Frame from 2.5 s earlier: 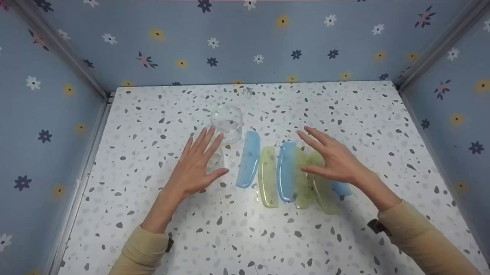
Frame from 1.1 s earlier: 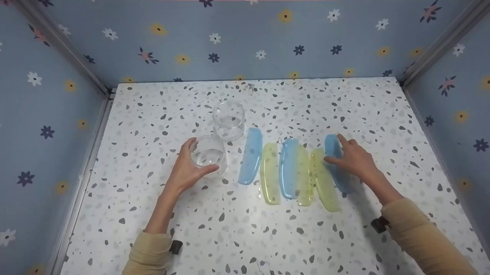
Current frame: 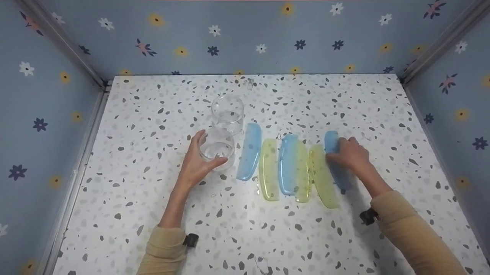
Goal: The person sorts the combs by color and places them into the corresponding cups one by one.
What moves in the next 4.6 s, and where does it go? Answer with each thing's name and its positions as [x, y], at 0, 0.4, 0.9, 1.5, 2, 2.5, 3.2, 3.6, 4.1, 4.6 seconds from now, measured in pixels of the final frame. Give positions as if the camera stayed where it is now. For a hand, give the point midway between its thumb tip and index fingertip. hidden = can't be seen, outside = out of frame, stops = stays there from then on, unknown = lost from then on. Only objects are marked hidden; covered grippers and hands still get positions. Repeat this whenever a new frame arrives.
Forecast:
clear plastic cup: [217, 148] [222, 147] [228, 147] [232, 146] [236, 147] [238, 147] stops
blue comb: [336, 160] [337, 160] [338, 151] [322, 125] [296, 117] [273, 114] [245, 126] [235, 136] [229, 141] [229, 141]
left hand: [210, 140] [215, 141] [220, 139] [224, 139] [230, 139] stops
right hand: [327, 147] [328, 148] [333, 132] [321, 108] [295, 103] [270, 105] [240, 119] [235, 126] [248, 124] [266, 124]

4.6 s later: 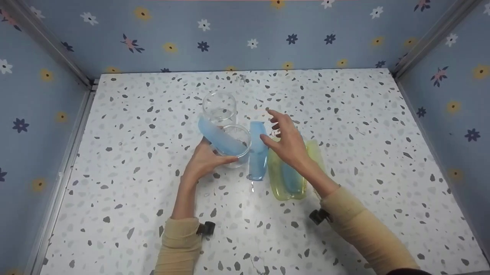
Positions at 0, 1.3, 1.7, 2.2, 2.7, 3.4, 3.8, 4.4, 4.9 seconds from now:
blue comb: [291, 170] [291, 170] [288, 161] [289, 162] [292, 161] [295, 155] [293, 144] [287, 124] [277, 110]
right hand: [259, 120] [284, 139] [283, 144] [283, 145] [286, 145] [290, 140] [290, 127] [283, 111] [274, 100]

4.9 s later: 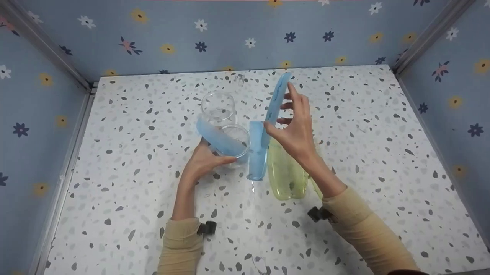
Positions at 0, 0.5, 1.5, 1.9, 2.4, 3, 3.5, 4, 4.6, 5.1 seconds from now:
blue comb: [274, 109] [255, 104] [235, 125] [221, 138] stops
right hand: [272, 99] [252, 97] [230, 121] [230, 123] [246, 115] [258, 118] [255, 128] [254, 131] [252, 136] [250, 136]

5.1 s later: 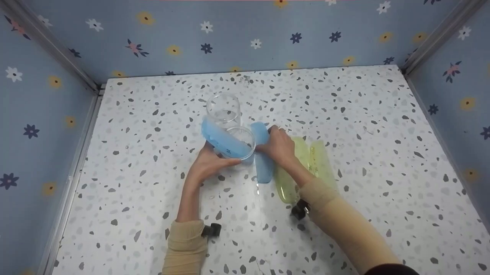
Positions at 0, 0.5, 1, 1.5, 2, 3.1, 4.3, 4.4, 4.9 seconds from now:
clear plastic cup: [239, 147] [239, 147] [239, 147] [238, 147] [238, 147] [238, 148] [237, 146] [234, 146] [222, 144]
blue comb: [263, 153] [264, 152] [267, 142] [269, 128] [269, 109] [243, 119] [177, 135] stops
left hand: [224, 141] [225, 142] [225, 142] [225, 142] [225, 142] [225, 142] [223, 143] [221, 142] [208, 141]
right hand: [256, 137] [259, 134] [264, 122] [270, 109] [272, 95] [244, 109] [249, 122] [251, 123] [267, 125]

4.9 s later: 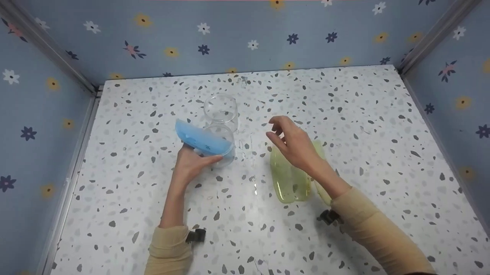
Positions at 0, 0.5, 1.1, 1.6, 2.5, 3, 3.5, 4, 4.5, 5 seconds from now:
clear plastic cup: [219, 144] [207, 142] [193, 140] [188, 140] stops
yellow-green comb: [321, 180] [321, 180] [321, 180] [321, 180] [315, 176] [317, 175] [322, 168] [326, 156] [328, 140] [322, 129]
left hand: [206, 142] [193, 141] [178, 138] [173, 136] [140, 118] [154, 96] [189, 91] [210, 94] [209, 101] [213, 104]
right hand: [264, 125] [284, 129] [306, 138] [313, 149] [312, 159] [313, 160] [317, 155] [324, 142] [325, 127] [320, 118]

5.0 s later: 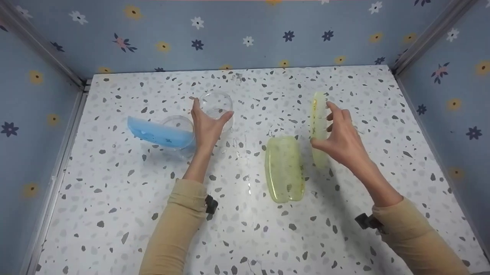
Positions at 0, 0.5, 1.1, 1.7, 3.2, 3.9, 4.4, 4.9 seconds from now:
clear plastic cup: [217, 111] [222, 114] [229, 121] [238, 130] [237, 142] [245, 138] stops
yellow-green comb: [319, 130] [313, 122] [298, 104] [274, 98] [236, 121] [236, 129] stops
left hand: [207, 101] [214, 104] [222, 112] [231, 123] [238, 131] stops
right hand: [315, 118] [310, 111] [293, 99] [268, 96] [232, 119] [250, 116] [272, 120] [286, 130]

